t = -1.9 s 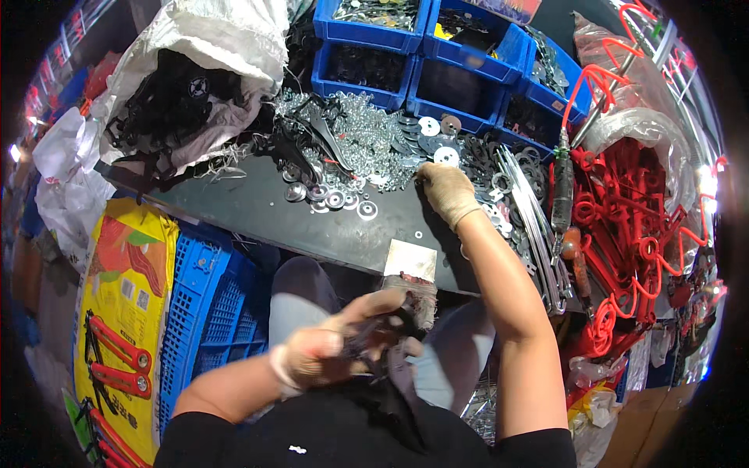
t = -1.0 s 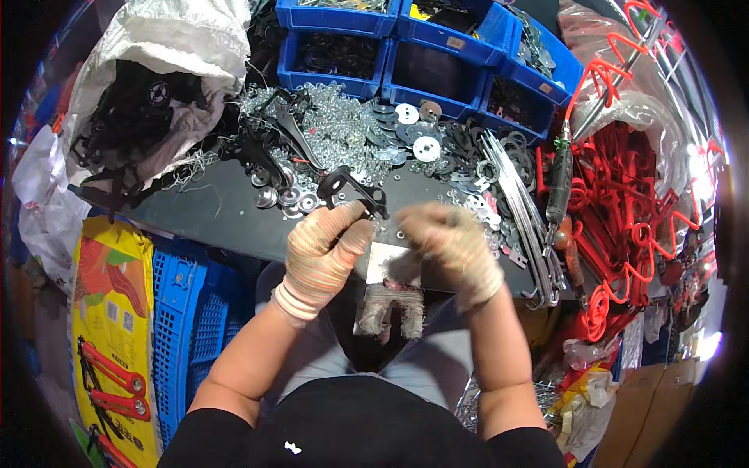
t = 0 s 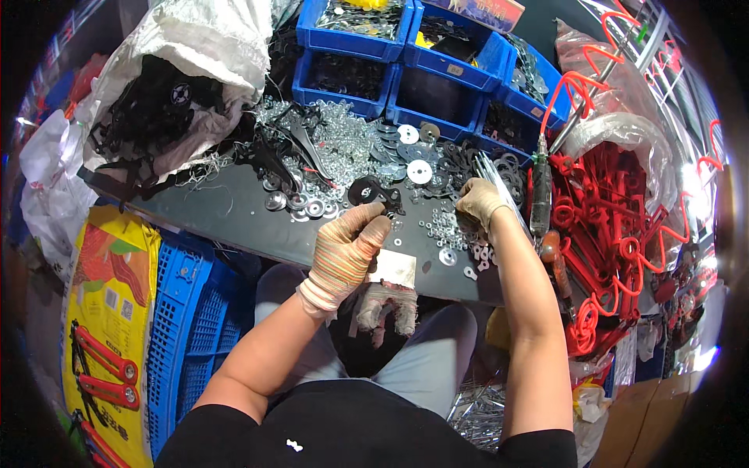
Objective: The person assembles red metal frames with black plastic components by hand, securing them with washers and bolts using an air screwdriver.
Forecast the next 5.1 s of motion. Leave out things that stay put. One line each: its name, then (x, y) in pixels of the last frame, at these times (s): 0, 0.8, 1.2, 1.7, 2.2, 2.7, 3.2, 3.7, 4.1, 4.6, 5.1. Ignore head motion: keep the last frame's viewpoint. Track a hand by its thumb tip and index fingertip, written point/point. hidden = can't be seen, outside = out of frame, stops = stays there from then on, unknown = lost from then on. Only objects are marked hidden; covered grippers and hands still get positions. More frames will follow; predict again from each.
black caulking gun handle: (377, 195) (379, 199) (381, 199) (378, 202) (400, 217) (369, 201) (372, 197) (337, 263) (381, 336) (398, 360) (345, 375)
flat metal release plate: hidden hidden (450, 204) (402, 261) (399, 251) (387, 217) (388, 221) (368, 264) hidden hidden hidden
steel plunger rod: hidden hidden hidden hidden hidden (517, 228) (462, 252) (420, 278) hidden hidden hidden
left hand: (388, 225)/(385, 214) (389, 227)/(387, 215) (389, 225)/(389, 214) (384, 224)/(384, 213) (404, 258)/(406, 226) (390, 244)/(387, 214) (393, 248)/(393, 207) (341, 243)/(377, 237) (392, 318)/(428, 303) (428, 356)/(441, 328) (359, 359)/(373, 368)
right hand: (462, 207)/(464, 200) (456, 207)/(463, 207) (443, 208)/(455, 211) (408, 255)/(395, 221) (402, 243)/(423, 198) (522, 229)/(524, 220) (496, 286)/(484, 265) (438, 290)/(432, 280) (468, 248)/(462, 239) (426, 337)/(437, 290) (376, 380)/(387, 351)

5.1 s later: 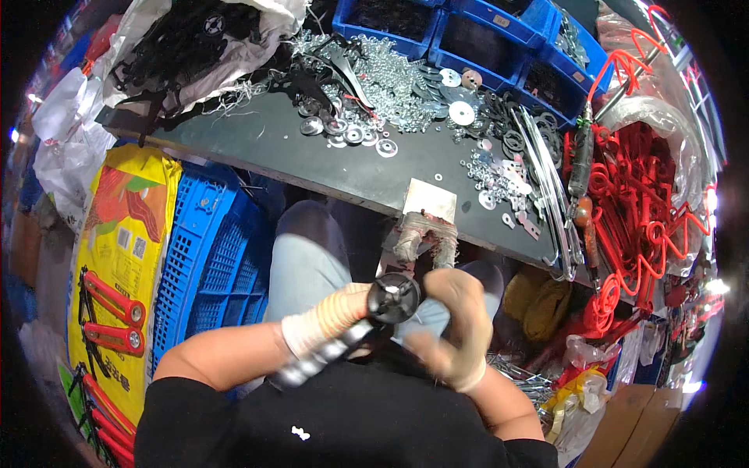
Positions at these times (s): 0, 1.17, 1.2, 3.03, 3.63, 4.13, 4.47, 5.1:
black caulking gun handle: (374, 318) (415, 304) (415, 309) (413, 313) (417, 316) (418, 296) stops
red metal frame: hidden hidden hidden (562, 241) (563, 220) stops
metal disc with holes: (461, 113) (461, 113) (461, 113) (461, 113) (443, 253) (437, 244) stops
orange air screwdriver: (584, 219) (584, 219) (584, 219) (584, 219) (584, 219) (584, 219) (602, 226) (568, 247)
left hand: (393, 299)/(404, 314) (440, 270)/(465, 259) (437, 277)/(466, 267) (444, 273)/(449, 233) (444, 276)/(455, 220) (424, 235)/(433, 190) (401, 144)/(406, 142) (449, 133)/(461, 154)
right hand: (413, 322)/(432, 288) (519, 170)/(512, 171) (511, 183)/(503, 182) (469, 128)/(472, 126) (456, 235)/(455, 229) (588, 208)/(598, 202) (603, 239)/(605, 238) (565, 244)/(546, 223)

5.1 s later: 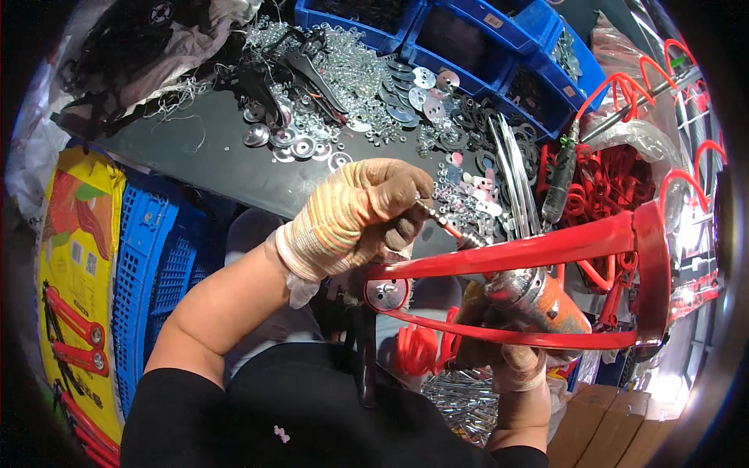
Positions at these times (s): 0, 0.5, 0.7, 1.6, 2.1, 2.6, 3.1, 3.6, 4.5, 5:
black caulking gun handle: (365, 345) (365, 345) (364, 356) (335, 345) (360, 341) (360, 341) (360, 361) (358, 364) (295, 341) (237, 312)
red metal frame: (527, 283) (527, 283) (535, 293) (511, 286) (526, 277) (526, 277) (548, 292) (552, 307) (529, 255) (73, 196)
metal disc with holes: (386, 291) (386, 291) (388, 293) (364, 293) (382, 292) (382, 292) (387, 298) (391, 302) hidden hidden
orange air screwdriver: (532, 298) (525, 311) (508, 311) (538, 315) (541, 241) (543, 286) (525, 312) (529, 318) (585, 285) (568, 258)
small screw: (424, 208) (446, 223) (412, 283) hidden hidden hidden hidden hidden hidden hidden
small screw: hidden hidden hidden hidden hidden (428, 189) (408, 295) hidden hidden hidden
left hand: (405, 176)/(419, 189) (394, 216)/(401, 186) (388, 319)/(377, 280) (395, 323)/(394, 299) (394, 152)/(396, 142) (418, 166)/(425, 175) (401, 319)/(406, 240) (402, 318)/(412, 262) (377, 329)/(407, 285) (151, 280)/(199, 122)
right hand: (530, 300)/(511, 265) (527, 328)/(512, 292) (539, 325)/(523, 289) (668, 376)/(665, 361) (532, 292)/(517, 240) (500, 329)/(492, 266) (490, 326)/(503, 287) (584, 342)/(582, 305) (573, 299)/(569, 265) (439, 383)/(418, 347)

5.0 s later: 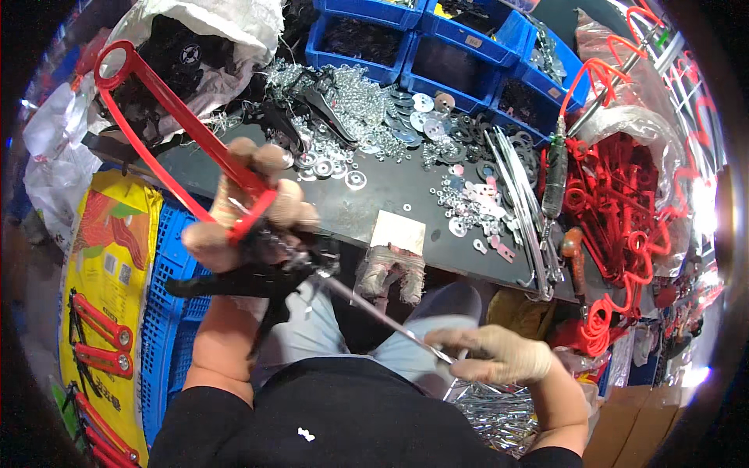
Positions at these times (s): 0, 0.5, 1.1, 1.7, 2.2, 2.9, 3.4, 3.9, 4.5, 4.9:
black caulking gun handle: (272, 275) (386, 298) (392, 297) (450, 323) (393, 335) hidden hidden hidden hidden hidden
flat metal release plate: (307, 295) (427, 313) hidden hidden hidden hidden hidden hidden hidden hidden
steel plunger rod: (380, 316) (357, 172) (355, 182) (362, 184) (307, 315) hidden hidden hidden hidden hidden
red metal frame: (181, 146) (335, 146) (349, 158) (346, 160) (639, 354) (451, 301) (459, 298) (415, 315) hidden hidden
metal disc with holes: hidden (411, 261) (401, 252) (427, 288) (499, 306) hidden hidden hidden hidden hidden
shiny plunger washer: hidden hidden (300, 104) (297, 69) hidden (465, 305) (476, 301) (437, 318) hidden hidden
black air screwdriver: (555, 179) (555, 179) (555, 179) (555, 179) (555, 179) (546, 188) (606, 191) (624, 228) (540, 159) (540, 159)
left hand: (205, 242)/(248, 133) (340, 191)/(349, 171) (294, 100)/(292, 98) (290, 66)/(294, 71) (296, 388)/(326, 92) (432, 335)/(447, 285) (437, 330)/(447, 282) (371, 347)/(394, 295) (193, 168)/(193, 131) (272, 110)/(249, 95)
right hand: (456, 371)/(434, 339) (431, 315)/(428, 318) (431, 315)/(435, 330) (462, 337)/(465, 346) (480, 254)/(543, 215) (520, 186)/(529, 173) (640, 202)/(579, 142) (651, 236)/(605, 184) (538, 301)/(565, 266) (485, 337)/(491, 331)

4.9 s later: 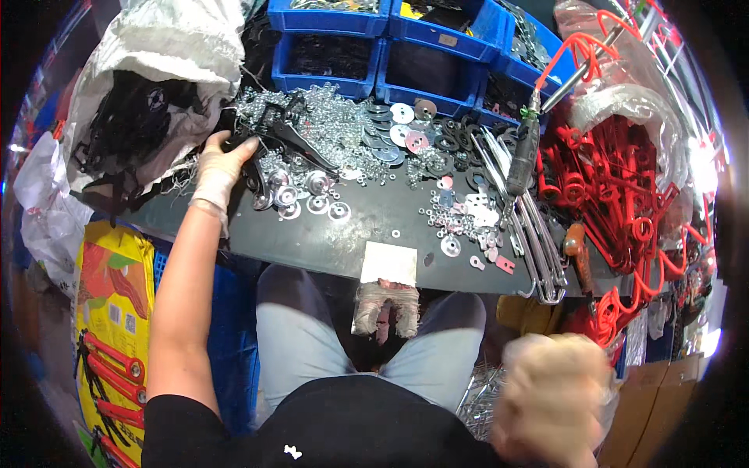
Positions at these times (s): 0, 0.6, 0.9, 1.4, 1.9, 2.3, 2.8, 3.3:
black plastic handle piece: (243, 150) (234, 221) (196, 170) (188, 158) (200, 151) (213, 153) (147, 148) (285, 181)
white woven sack: (158, 94) (158, 94) (158, 94) (154, 44) (155, 47) (152, 47) (153, 43) (126, 69)
bunch of loose white sack threads: hidden hidden hidden (207, 141) (203, 111) (229, 110) (213, 120) (183, 169)
left hand: (251, 145)/(226, 131) (243, 181)/(242, 183) (216, 180)/(192, 162) (203, 159)/(189, 147) (211, 157)/(194, 145) (227, 164)/(213, 140) (167, 155)/(160, 145) (271, 192)/(279, 165)
right hand: (482, 380)/(482, 384) (425, 157)/(436, 170) (376, 155)/(369, 131) (200, 148)/(210, 142) (202, 80)/(204, 81) (244, 83)/(239, 85) (267, 67)/(264, 63) (203, 128)/(193, 120)

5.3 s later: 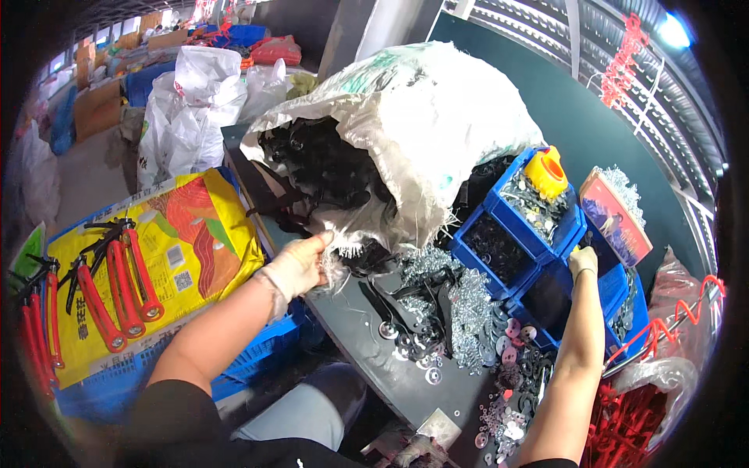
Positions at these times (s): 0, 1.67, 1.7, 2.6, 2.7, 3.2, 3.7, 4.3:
white woven sack: (386, 146) (375, 152) (376, 152) (351, 142) (351, 142) (368, 141) (373, 152) (373, 152)
yellow utility knife: (576, 250) (311, 260) (319, 266) (427, 259) (389, 256) (349, 271) (598, 274) (561, 287)
bunch of loose white sack threads: (334, 260) (325, 266) (326, 267) (306, 310) (284, 302) (330, 302) (277, 380) (329, 329)
left hand: (331, 231)/(336, 241) (330, 263)/(330, 275) (330, 265)/(330, 277) (309, 336)/(316, 318) (280, 308)/(287, 331) (336, 300)/(349, 305) (272, 388)/(281, 388) (333, 341)/(346, 320)
right hand: (575, 256)/(580, 254) (371, 289)/(365, 263) (376, 292)/(369, 268) (459, 306)/(466, 276) (435, 293)/(439, 269) (395, 290)/(404, 274) (593, 303)/(610, 285) (309, 394)/(344, 295)

